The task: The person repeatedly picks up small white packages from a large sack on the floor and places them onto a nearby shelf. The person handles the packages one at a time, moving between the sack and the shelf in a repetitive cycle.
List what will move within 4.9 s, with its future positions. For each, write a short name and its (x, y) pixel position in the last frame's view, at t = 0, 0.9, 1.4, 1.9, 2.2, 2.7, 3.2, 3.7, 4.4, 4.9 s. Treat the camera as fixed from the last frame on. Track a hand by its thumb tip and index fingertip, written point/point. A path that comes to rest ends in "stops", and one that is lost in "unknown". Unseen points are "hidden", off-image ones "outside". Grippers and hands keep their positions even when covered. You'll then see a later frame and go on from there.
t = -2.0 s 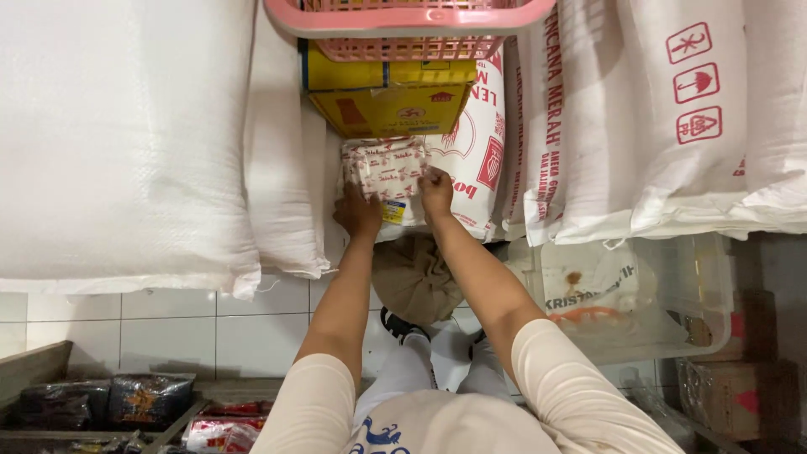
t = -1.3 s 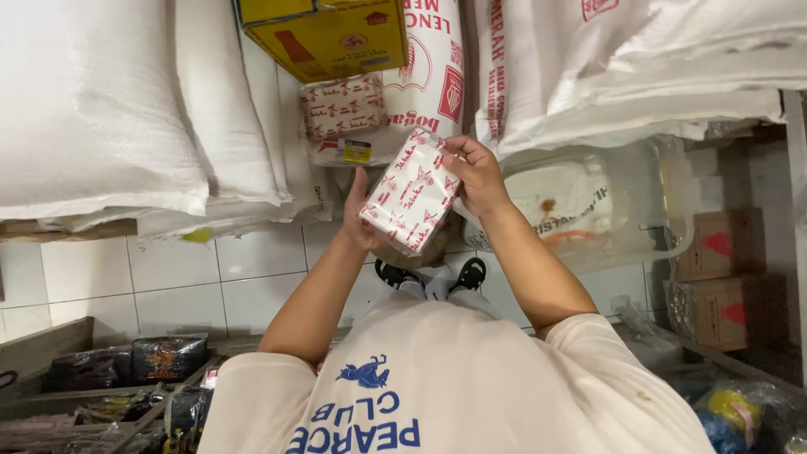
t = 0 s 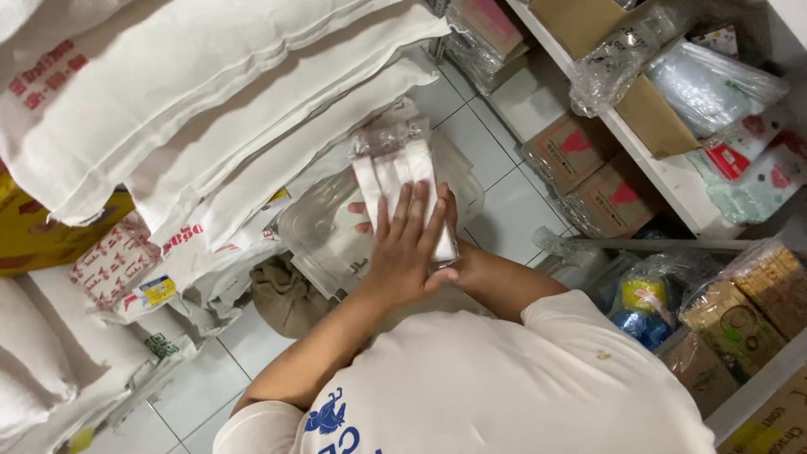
white plastic package with red print: (401, 192) (428, 202) (549, 127) (573, 106) (565, 99) outside outside outside outside outside
left hand: (460, 269)/(438, 197) (426, 211)/(399, 155) (523, 185)/(535, 146) (529, 133)/(535, 127) (518, 123)/(526, 129) (544, 29)/(550, 38) outside outside outside outside
right hand: (450, 178)/(374, 170) (458, 171)/(410, 159) (584, 120)/(525, 98) (640, 94)/(636, 66) (628, 88)/(620, 75) outside outside outside outside outside

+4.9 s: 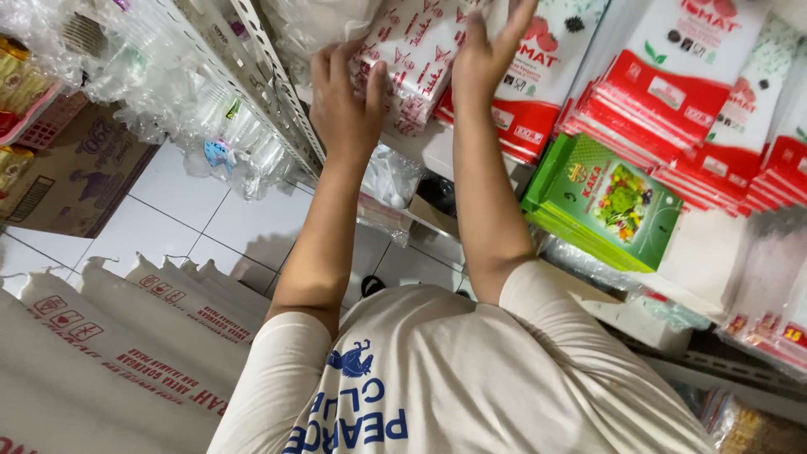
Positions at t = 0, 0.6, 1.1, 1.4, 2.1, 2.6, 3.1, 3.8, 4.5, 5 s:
white plastic package with red print: (416, 44) (335, 164) hidden hidden hidden hidden hidden hidden hidden hidden
left hand: (378, 65)/(356, 46) (271, 289)/(278, 274) outside outside outside outside outside outside outside outside
right hand: (471, 14)/outside (367, 270)/(357, 243) (304, 428)/(284, 427) outside outside outside outside outside outside outside

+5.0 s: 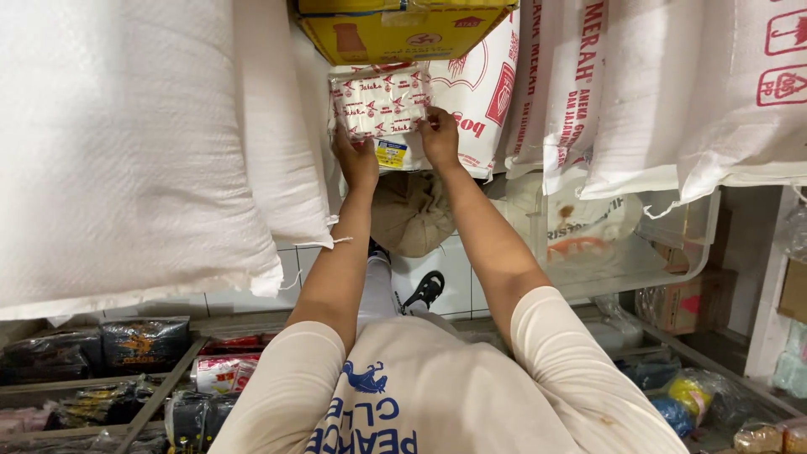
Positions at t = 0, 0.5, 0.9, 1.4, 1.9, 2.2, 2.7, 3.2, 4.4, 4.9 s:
white plastic package with red print: (380, 103) (420, 137) (469, 239) (659, 290) outside outside outside outside outside outside
left hand: (369, 138)/(338, 116) (378, 160)/(388, 145) (432, 200)/(495, 208) (630, 261)/(662, 256) outside outside outside outside outside outside
right hand: (422, 121)/(427, 108) (457, 151)/(464, 136) (511, 211)/(526, 195) (668, 274)/(734, 235) outside outside outside outside outside outside

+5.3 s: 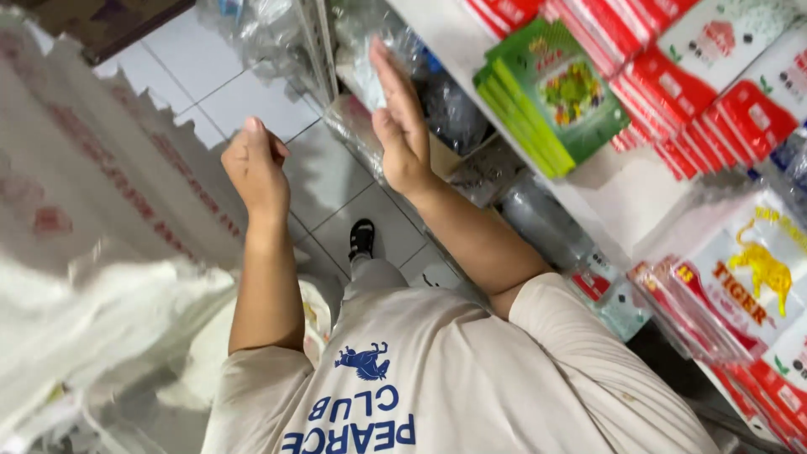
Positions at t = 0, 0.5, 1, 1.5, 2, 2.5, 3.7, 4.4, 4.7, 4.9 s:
white plastic package with red print: outside outside outside outside outside outside outside (88, 413) (124, 390) (172, 375)
left hand: (249, 123)/(279, 156) (186, 295)/(213, 304) (114, 371)/(144, 389) outside outside outside outside (48, 398)/(89, 367) (92, 389)/(151, 340) outside/(202, 384)
right hand: (380, 108)/(377, 50) (271, 280)/(250, 269) (161, 344)/(153, 350) (62, 405)/(61, 411) outside outside outside (75, 423)/(32, 386) (123, 438)/(141, 360) (212, 367)/(168, 337)

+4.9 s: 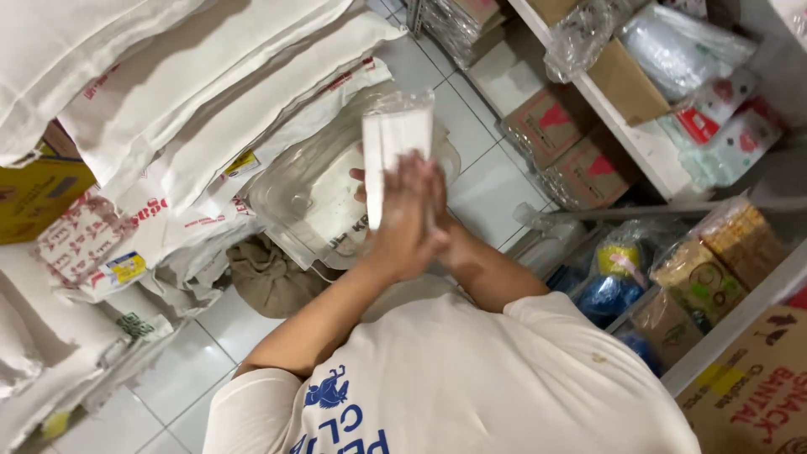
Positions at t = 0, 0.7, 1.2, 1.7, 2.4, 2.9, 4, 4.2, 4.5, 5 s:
white plastic package with red print: (398, 161) (491, 154) (553, 94) outside outside outside hidden hidden hidden hidden
left hand: (447, 233)/(431, 168) (470, 192)/(445, 124) (515, 123)/(515, 118) (589, 13)/(587, 14) outside outside (536, 50)/(534, 38) (487, 101)/(488, 95) (419, 179)/(425, 177) (271, 290)/(288, 284)
right hand: (435, 156)/(374, 140) (521, 138)/(450, 126) (586, 98)/(578, 90) outside outside unknown

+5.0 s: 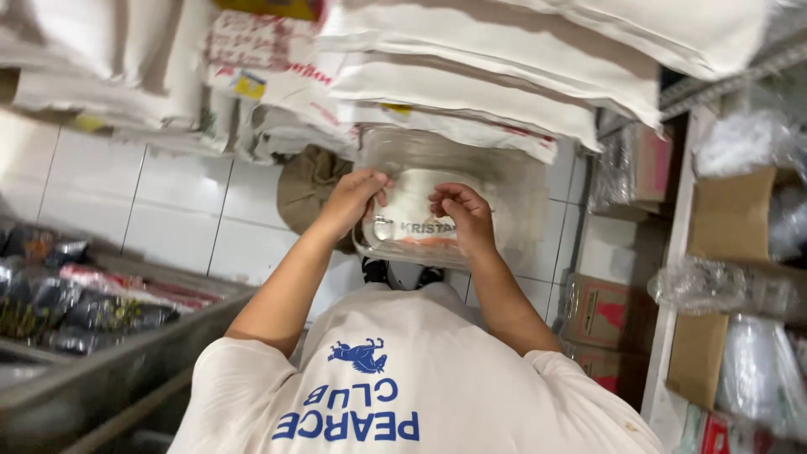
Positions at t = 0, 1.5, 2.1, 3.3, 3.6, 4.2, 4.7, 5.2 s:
white plastic package with red print: (252, 40) (252, 40) (252, 31) (360, 209) (439, 223) (542, 237) (736, 325) outside
left hand: (381, 178)/(391, 188) (218, 54)/(221, 47) (219, 37)/(222, 45) (300, 163)/(385, 187) (404, 186)/(443, 196) (534, 329)/(564, 270) (728, 369)/outside (803, 347)/outside
right hand: (445, 202)/(438, 189) (270, 59)/(281, 46) (276, 53)/(280, 51) (419, 185)/(421, 175) (372, 257)/(385, 210) (551, 260)/(538, 205) (800, 371)/(777, 293) outside

